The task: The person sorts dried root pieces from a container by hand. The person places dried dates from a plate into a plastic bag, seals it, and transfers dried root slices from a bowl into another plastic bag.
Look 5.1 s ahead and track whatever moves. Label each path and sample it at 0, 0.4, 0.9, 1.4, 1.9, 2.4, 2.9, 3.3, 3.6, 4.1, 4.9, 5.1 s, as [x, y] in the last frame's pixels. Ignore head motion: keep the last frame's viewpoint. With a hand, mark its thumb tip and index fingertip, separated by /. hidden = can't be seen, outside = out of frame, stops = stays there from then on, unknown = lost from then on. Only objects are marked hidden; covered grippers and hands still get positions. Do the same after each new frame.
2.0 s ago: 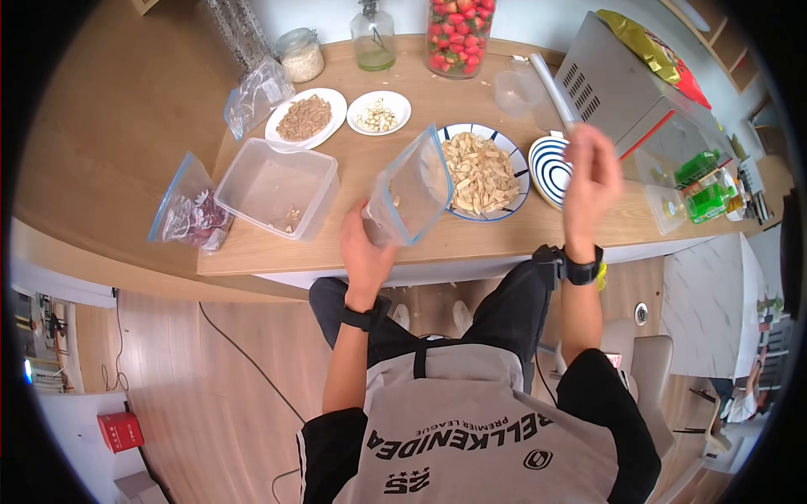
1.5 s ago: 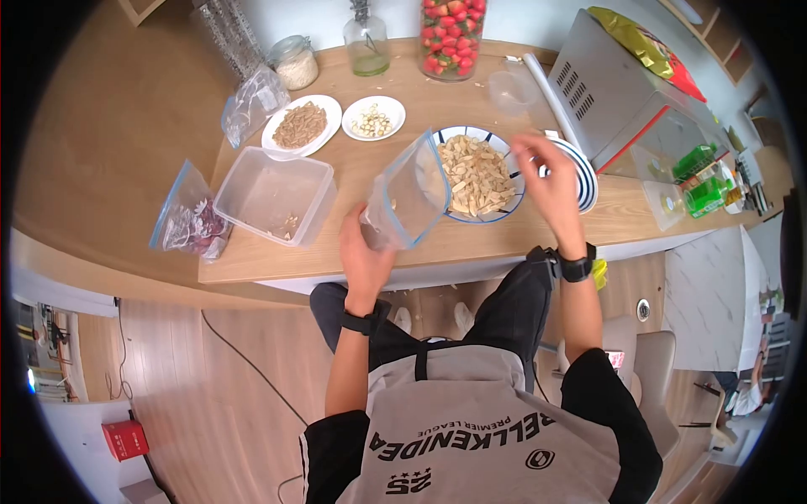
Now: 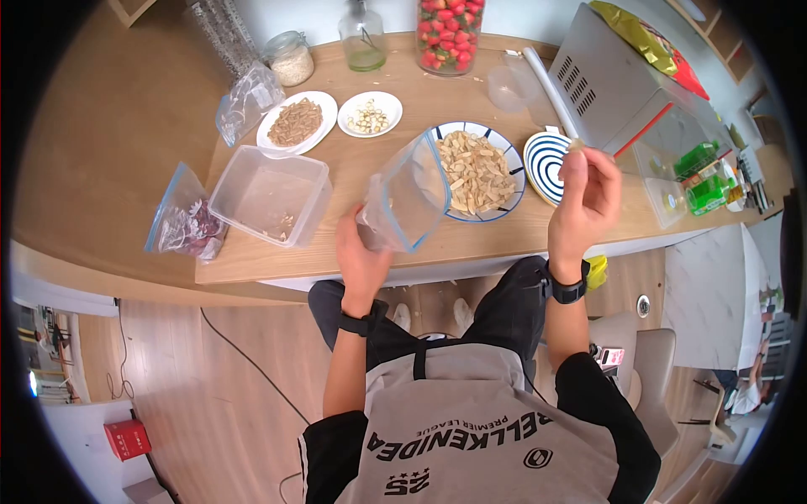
right hand: [548, 158]/[555, 150] [598, 186]/[557, 208] [617, 357]/[593, 385] [612, 308]/[588, 331] [658, 355]/[634, 377] [643, 359]/[612, 379] [641, 334]/[606, 365] [504, 195]/[504, 178] [495, 187]/[493, 180] [499, 171]/[497, 161] [468, 192]/[470, 174] [462, 192]/[465, 180]

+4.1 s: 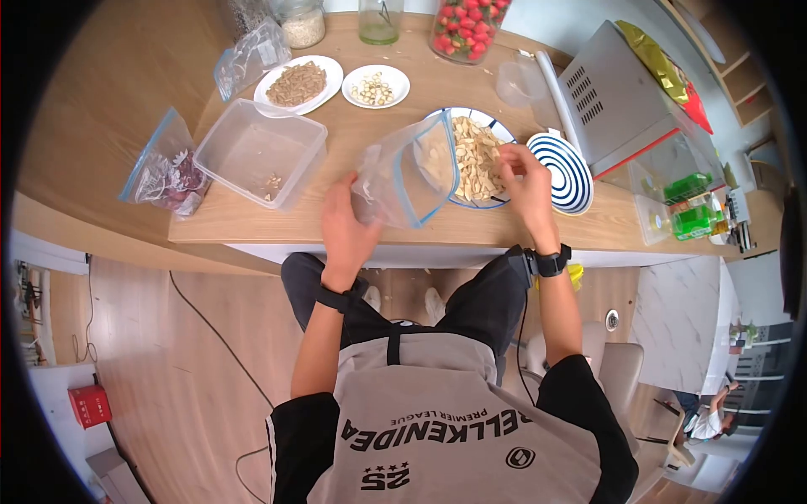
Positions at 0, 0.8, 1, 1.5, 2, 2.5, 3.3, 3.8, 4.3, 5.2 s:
right hand: [502, 161]/[502, 151] [469, 176]/[473, 159] [462, 175]/[466, 165] [530, 149]/[529, 147] [498, 158]/[500, 146] [466, 182]/[466, 175] [496, 156]/[500, 143] [481, 186]/[482, 179] [503, 173]/[508, 162] [501, 170]/[501, 162]

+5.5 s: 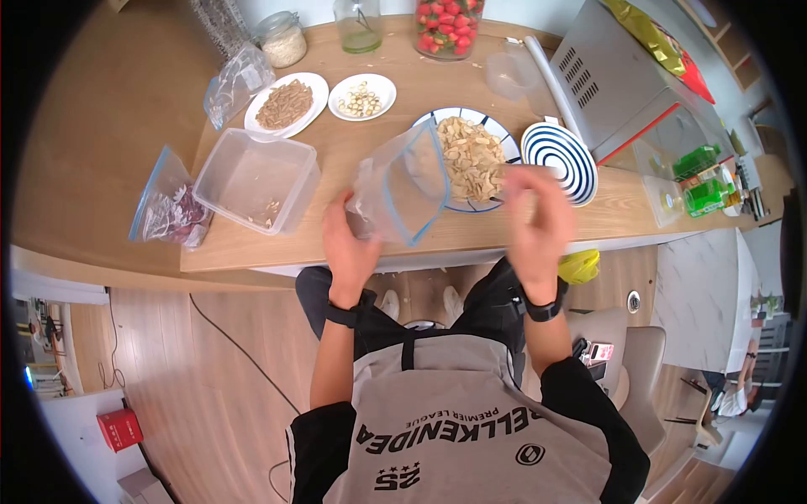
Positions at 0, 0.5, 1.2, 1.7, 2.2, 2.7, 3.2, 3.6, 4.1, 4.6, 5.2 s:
right hand: [523, 181]/[529, 168] [455, 183]/[459, 168] [542, 167]/[543, 151] [473, 189]/[477, 175] [481, 172]/[483, 169] [475, 174]/[481, 172] [485, 171]/[484, 166] [481, 177]/[481, 165] [480, 166]/[481, 160] [596, 184]/[609, 175] [483, 189]/[484, 179]

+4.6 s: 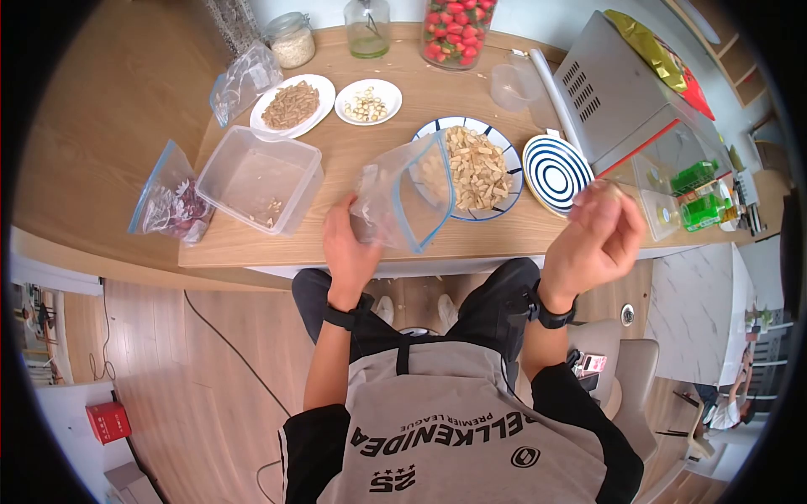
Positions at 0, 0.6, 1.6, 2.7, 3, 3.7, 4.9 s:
right hand: [595, 195]/[608, 187] [484, 198]/[485, 188] [501, 192]/[506, 175] [507, 175]/[507, 172] [501, 182]/[502, 173] [477, 188]/[480, 186] [476, 189]/[479, 183]

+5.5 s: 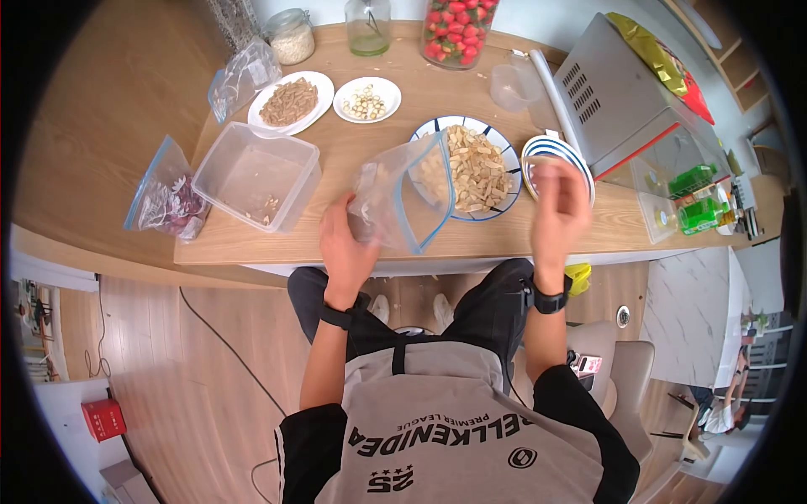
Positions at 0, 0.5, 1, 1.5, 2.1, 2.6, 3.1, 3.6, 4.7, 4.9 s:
pale dried root slice: hidden hidden hidden hidden hidden [479, 176] [590, 169] hidden hidden hidden
right hand: [544, 171]/[545, 162] [531, 163]/[530, 153] [476, 180]/[478, 175] [549, 182]/[559, 169] [464, 191]/[466, 182] [478, 178]/[479, 176] [566, 175]/[574, 168] [497, 167]/[500, 148] [524, 174]/[526, 159] [512, 156]/[514, 140]

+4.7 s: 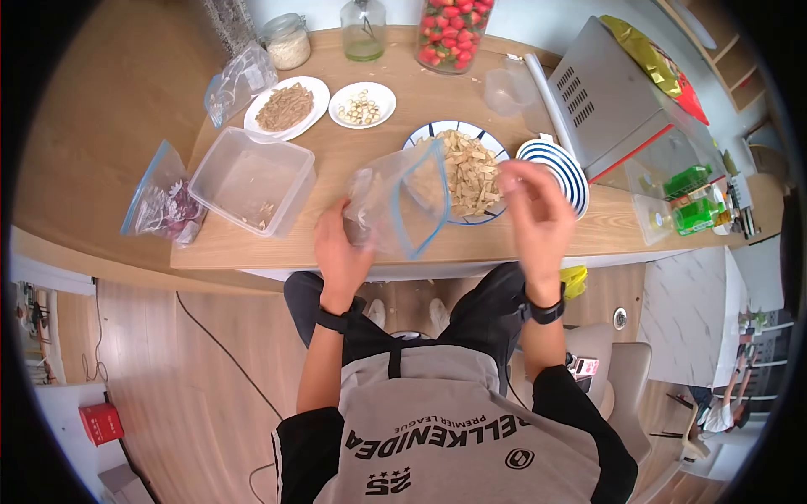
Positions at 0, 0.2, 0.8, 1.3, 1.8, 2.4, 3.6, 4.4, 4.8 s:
clear zip bag with blue seal: [397, 197] [397, 198] [398, 199] [398, 199] [398, 199] [398, 201] [401, 223] stops
pale dried root slice: hidden hidden hidden hidden hidden [476, 167] [500, 207] [516, 225] [513, 229]
right hand: [517, 178]/[519, 163] [505, 159]/[507, 144] [481, 165]/[480, 157] [524, 179]/[535, 157] [471, 176]/[468, 163] [476, 170]/[479, 166] [500, 219]/[501, 214] [517, 236]/[518, 232] [515, 240]/[517, 236]

